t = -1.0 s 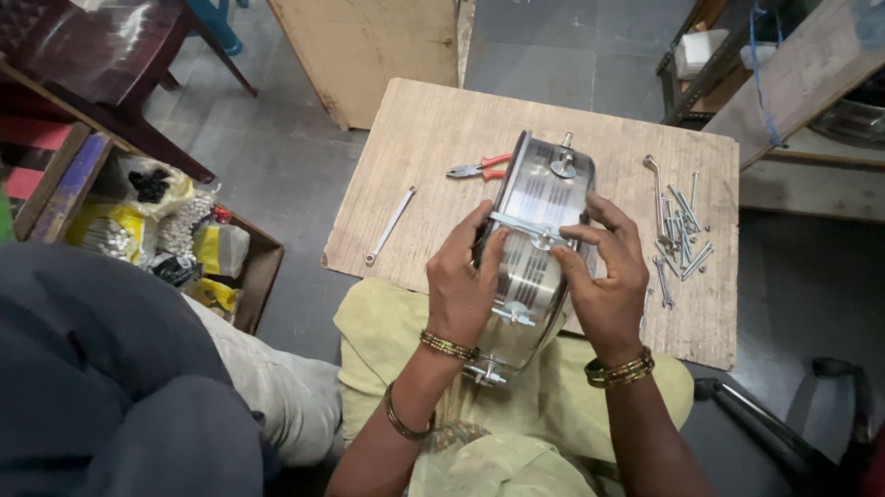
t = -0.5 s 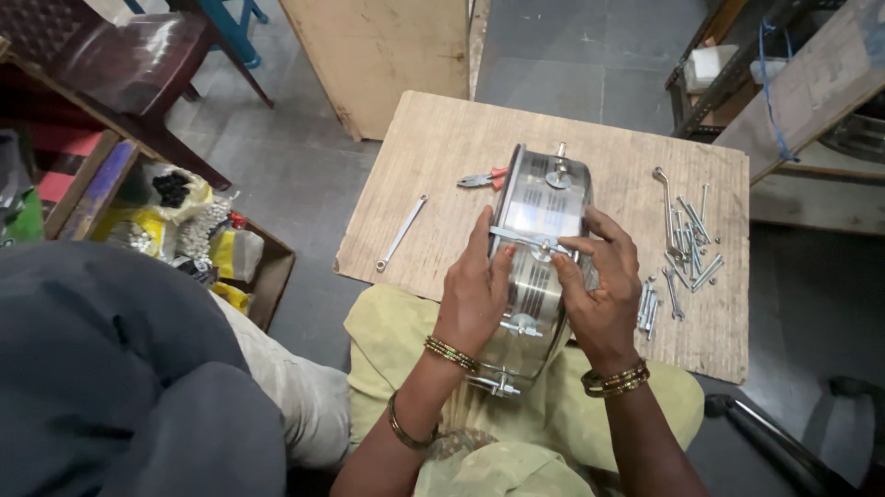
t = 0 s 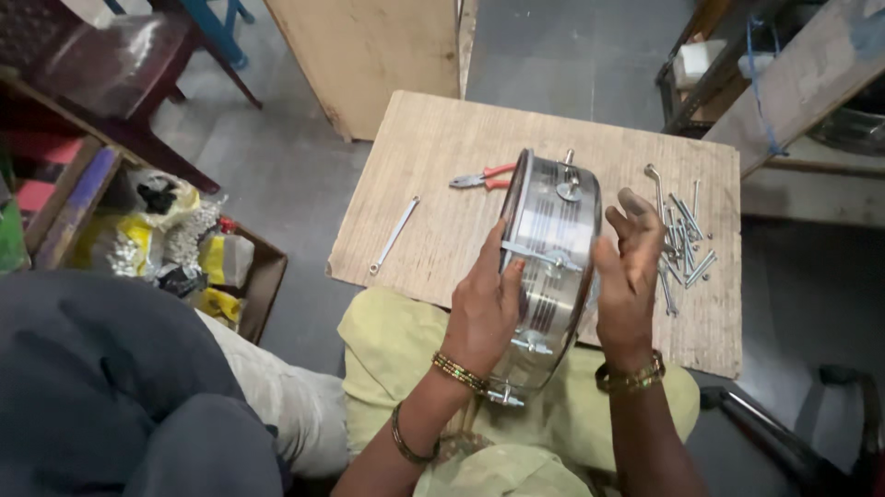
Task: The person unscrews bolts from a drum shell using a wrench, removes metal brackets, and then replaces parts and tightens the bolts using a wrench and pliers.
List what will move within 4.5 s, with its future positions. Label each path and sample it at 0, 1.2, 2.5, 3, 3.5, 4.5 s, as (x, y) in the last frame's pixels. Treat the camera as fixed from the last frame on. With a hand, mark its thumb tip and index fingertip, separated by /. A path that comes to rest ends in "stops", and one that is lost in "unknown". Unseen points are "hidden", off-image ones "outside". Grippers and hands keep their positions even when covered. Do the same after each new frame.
right hand: (592, 239)/(626, 192) (566, 257)/(578, 240) (570, 256)/(569, 246) stops

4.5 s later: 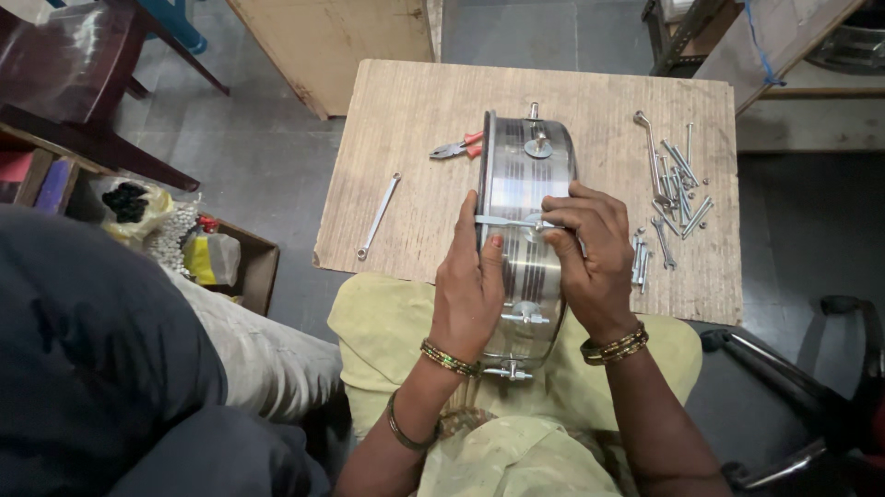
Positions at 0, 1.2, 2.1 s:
shiny steel drum shell: (524, 244) (507, 252) (508, 261)
left hand: (494, 237)/(466, 192) (480, 204)/(463, 170) (484, 225)/(466, 181)
right hand: (545, 229)/(548, 218) (529, 247)/(531, 232) (523, 283)/(525, 273)

